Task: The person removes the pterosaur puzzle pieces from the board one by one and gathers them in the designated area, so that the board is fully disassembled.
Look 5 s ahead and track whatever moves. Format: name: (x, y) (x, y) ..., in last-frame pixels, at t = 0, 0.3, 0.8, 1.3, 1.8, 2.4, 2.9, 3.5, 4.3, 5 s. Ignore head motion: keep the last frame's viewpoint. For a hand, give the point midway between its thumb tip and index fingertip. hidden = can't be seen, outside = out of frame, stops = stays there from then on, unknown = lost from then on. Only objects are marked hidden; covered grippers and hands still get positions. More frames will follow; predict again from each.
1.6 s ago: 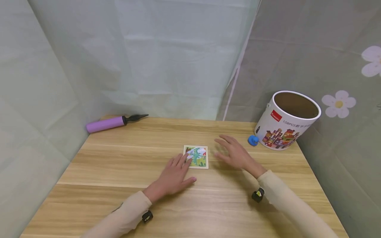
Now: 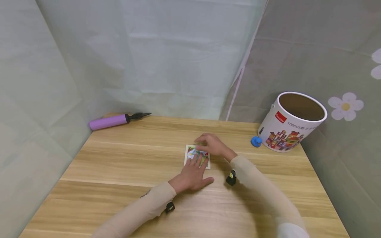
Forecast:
white puzzle piece with dark green-brown corner: (191, 150) (191, 150) (191, 149) (192, 150) (192, 149) (191, 149) (192, 149) (192, 148) (209, 147) (219, 151)
right hand: (188, 145) (184, 148) (183, 151) (183, 150) (183, 150) (183, 149) (184, 150) (184, 148) (203, 142) (212, 147)

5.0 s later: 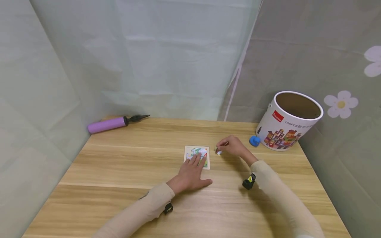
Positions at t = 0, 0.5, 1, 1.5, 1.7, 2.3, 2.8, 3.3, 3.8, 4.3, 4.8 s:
teal and white puzzle piece with green edge: (197, 151) (197, 151) (197, 151) (197, 151) (197, 151) (197, 151) (197, 151) (198, 151) (200, 149) (214, 147) (225, 149)
right hand: (211, 148) (212, 148) (209, 145) (197, 145) (192, 146) (190, 149) (190, 150) (190, 149) (193, 144) (207, 144) (219, 146)

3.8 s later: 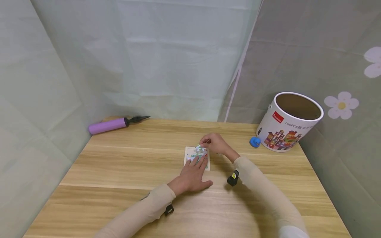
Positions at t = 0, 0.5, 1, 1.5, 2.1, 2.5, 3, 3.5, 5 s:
teal and white puzzle piece with green edge: (200, 149) (214, 148) (225, 150) (229, 152) stops
right hand: (194, 145) (207, 145) (219, 146) (223, 149) (223, 149) (217, 145) (205, 146) (199, 150) (199, 151)

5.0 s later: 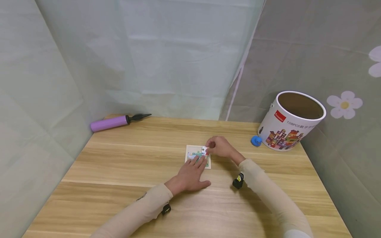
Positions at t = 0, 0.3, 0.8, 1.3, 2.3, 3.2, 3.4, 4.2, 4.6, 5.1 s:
white puzzle piece with red spot: (205, 150) (205, 150) (208, 148) (223, 147) (241, 151) stops
right hand: (200, 150) (199, 149) (204, 145) (218, 143) (236, 148) (235, 148) (233, 146) (206, 145) (197, 147) (188, 151)

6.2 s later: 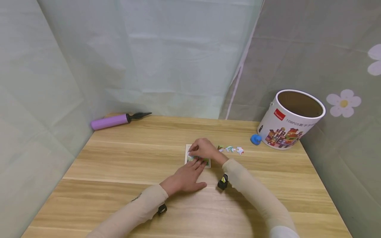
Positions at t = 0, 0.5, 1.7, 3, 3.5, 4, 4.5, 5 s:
pale blue-white puzzle piece: (190, 157) (191, 156) (191, 154) (219, 154) (220, 157) stops
right hand: (182, 154) (183, 155) (184, 151) (212, 151) (214, 155) (214, 156) (213, 155) (206, 150)

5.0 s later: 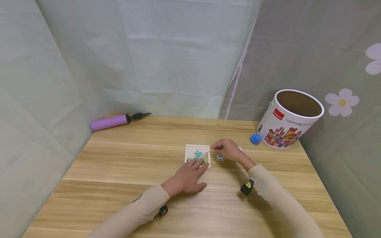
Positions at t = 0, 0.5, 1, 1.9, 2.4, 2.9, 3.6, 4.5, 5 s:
teal pterosaur body puzzle piece: (198, 155) (198, 155) (198, 155) (198, 156) (198, 156) (200, 154) (220, 151) (231, 158) (231, 159)
right hand: (206, 150) (196, 150) (191, 152) (190, 153) (190, 153) (193, 149) (215, 148) (225, 154) (224, 154)

